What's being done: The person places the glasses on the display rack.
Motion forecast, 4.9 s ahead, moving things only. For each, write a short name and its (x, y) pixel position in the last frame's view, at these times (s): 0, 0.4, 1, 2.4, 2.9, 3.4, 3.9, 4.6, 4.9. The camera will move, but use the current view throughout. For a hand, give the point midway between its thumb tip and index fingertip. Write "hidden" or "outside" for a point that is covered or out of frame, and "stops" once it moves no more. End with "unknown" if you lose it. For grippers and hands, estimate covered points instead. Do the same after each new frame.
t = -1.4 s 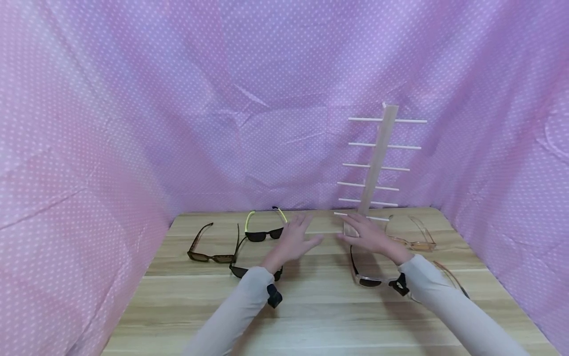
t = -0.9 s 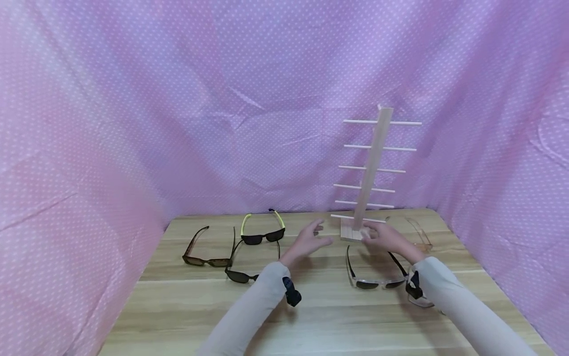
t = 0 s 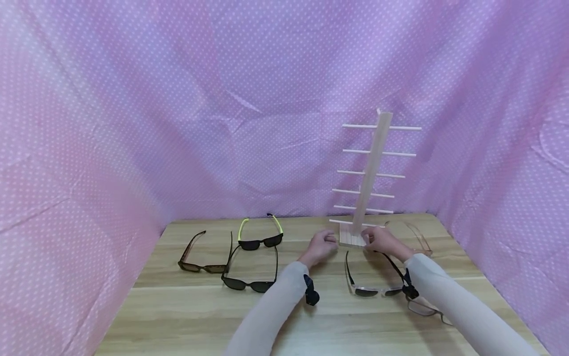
wooden glasses display rack: (369, 179) (365, 180) (350, 180) (314, 179) stops
left hand: (336, 242) (338, 242) (326, 244) (296, 244) (295, 242) (302, 241) (327, 254) (345, 273) (350, 279)
right hand: (363, 244) (361, 245) (349, 244) (322, 244) (323, 243) (335, 238) (364, 246) (388, 262) (396, 272)

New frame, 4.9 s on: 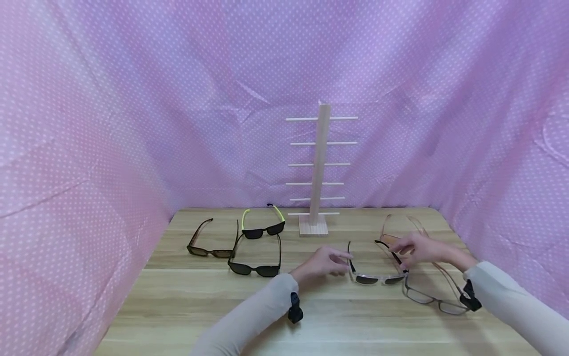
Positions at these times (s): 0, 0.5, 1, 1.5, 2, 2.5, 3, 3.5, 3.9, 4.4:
pale-framed sunglasses with black arms: (379, 278) (378, 277) (369, 273) (360, 264) (356, 260) (354, 254) (342, 249) (328, 239) (322, 232) (320, 225)
left hand: (351, 267) (356, 276) (351, 274) (342, 267) (336, 262) (332, 255) (319, 250) (304, 241) (298, 229) (296, 220)
right hand: (396, 261) (399, 271) (391, 271) (383, 265) (380, 260) (378, 251) (366, 244) (353, 235) (346, 229) (342, 224)

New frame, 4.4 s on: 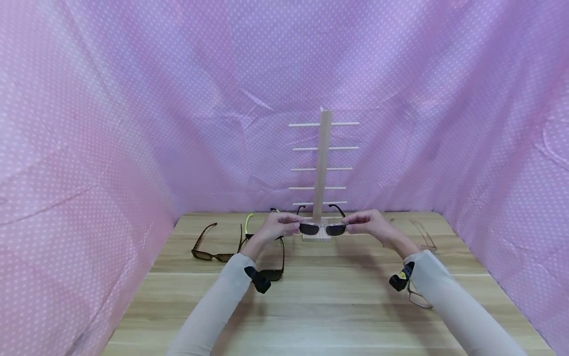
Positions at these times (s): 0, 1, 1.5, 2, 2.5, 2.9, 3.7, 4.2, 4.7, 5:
right hand: (345, 227) (347, 225) (345, 225) (341, 222) (339, 218) stops

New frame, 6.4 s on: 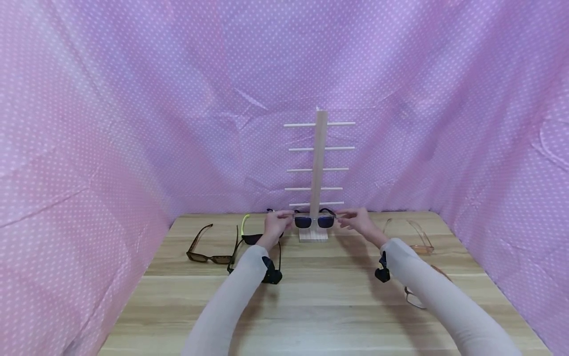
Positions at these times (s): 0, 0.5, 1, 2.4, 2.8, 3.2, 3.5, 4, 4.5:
thin-framed clear eyeglasses with orange-tipped arms: (418, 300) (418, 300) (418, 300) hidden (409, 302) (393, 298) (394, 297) (391, 298) (381, 294)
left hand: (291, 217) (311, 222) (346, 244) (392, 288) (386, 287) (380, 289) (380, 293) (375, 291) (366, 286)
right hand: (337, 218) (359, 227) (398, 242) unknown

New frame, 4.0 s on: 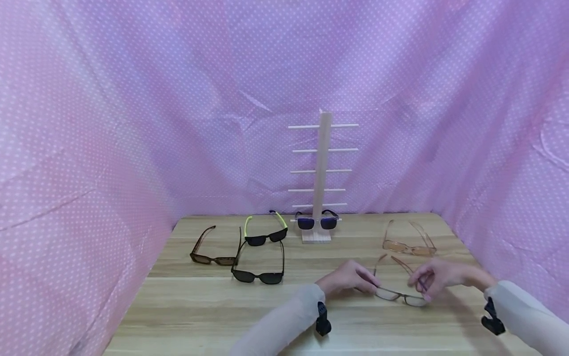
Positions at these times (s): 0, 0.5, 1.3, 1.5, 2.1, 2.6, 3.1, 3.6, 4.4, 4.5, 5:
thin-framed clear eyeglasses with orange-tipped arms: (401, 295) (392, 289) (383, 267) (383, 259) (381, 246) (375, 241) (364, 243) (353, 243) (338, 239) (336, 237) (329, 232)
left hand: (379, 292) (369, 287) (361, 268) (361, 260) (358, 249) (350, 246) (339, 248) (328, 248) (313, 241) (311, 240) (304, 233)
right hand: (420, 295) (416, 290) (406, 266) (405, 256) (403, 242) (396, 236) (385, 237) (373, 237) (358, 233) (357, 233) (350, 229)

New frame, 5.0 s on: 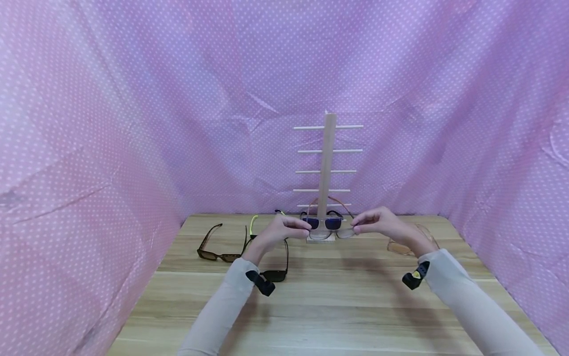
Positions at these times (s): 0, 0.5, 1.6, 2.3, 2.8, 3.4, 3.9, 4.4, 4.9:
thin-framed clear eyeglasses with orange-tipped arms: (333, 231) (328, 221) (325, 209) stops
left hand: (308, 232) (305, 220) (305, 206) stops
right hand: (353, 229) (349, 220) (346, 207) (344, 207) stops

